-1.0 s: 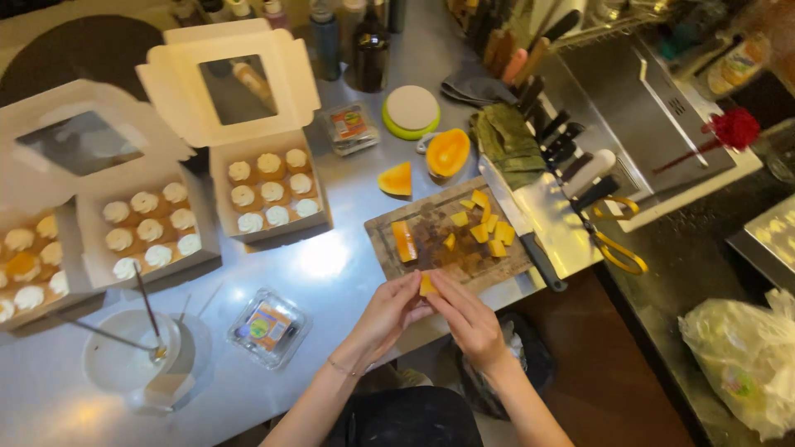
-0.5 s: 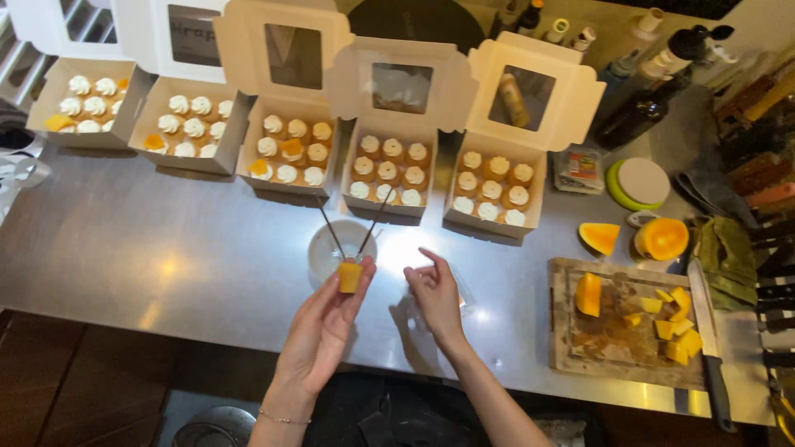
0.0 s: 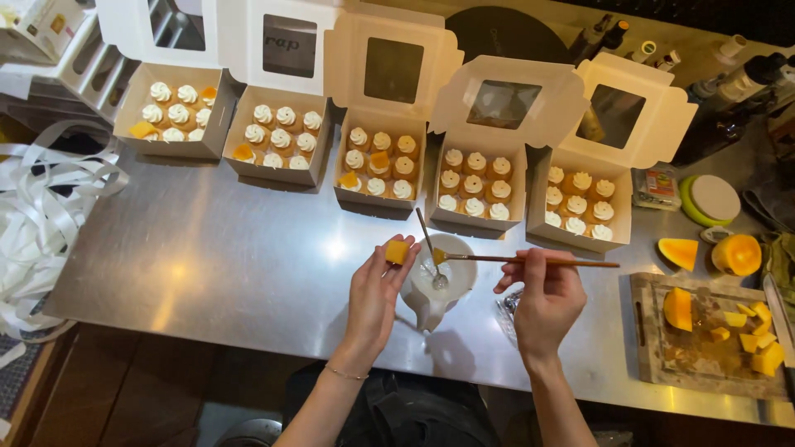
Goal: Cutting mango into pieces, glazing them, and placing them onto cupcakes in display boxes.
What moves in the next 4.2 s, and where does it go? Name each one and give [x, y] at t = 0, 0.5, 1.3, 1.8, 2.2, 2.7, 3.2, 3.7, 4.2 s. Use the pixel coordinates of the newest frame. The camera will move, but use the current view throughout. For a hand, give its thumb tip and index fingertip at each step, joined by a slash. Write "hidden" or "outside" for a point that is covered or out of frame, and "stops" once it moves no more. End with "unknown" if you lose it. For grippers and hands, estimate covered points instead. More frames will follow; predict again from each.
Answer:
yellow mango cube: [396, 252] [398, 246] [430, 241] [465, 194] [439, 197] [439, 207] [441, 204] stops
thin brown-handled glazing brush: [527, 261] [489, 289] [481, 243] [481, 243] [481, 243] [481, 243] [481, 243] [481, 243] hidden
left hand: [377, 247]/[403, 239] [384, 247]/[403, 232] [425, 245]/[426, 227] [458, 202]/[453, 193] [390, 193]/[382, 178] [367, 220]/[357, 206] [360, 227]/[349, 210] [522, 229]/[519, 209] [689, 330]/[680, 309]
right hand: [535, 253]/[527, 255] [489, 285]/[487, 281] [484, 273]/[483, 285] [464, 199]/[471, 182] [447, 198]/[448, 185] [446, 210]/[445, 203] [446, 207]/[444, 195] [709, 313]/[702, 307] [750, 359]/[782, 360]

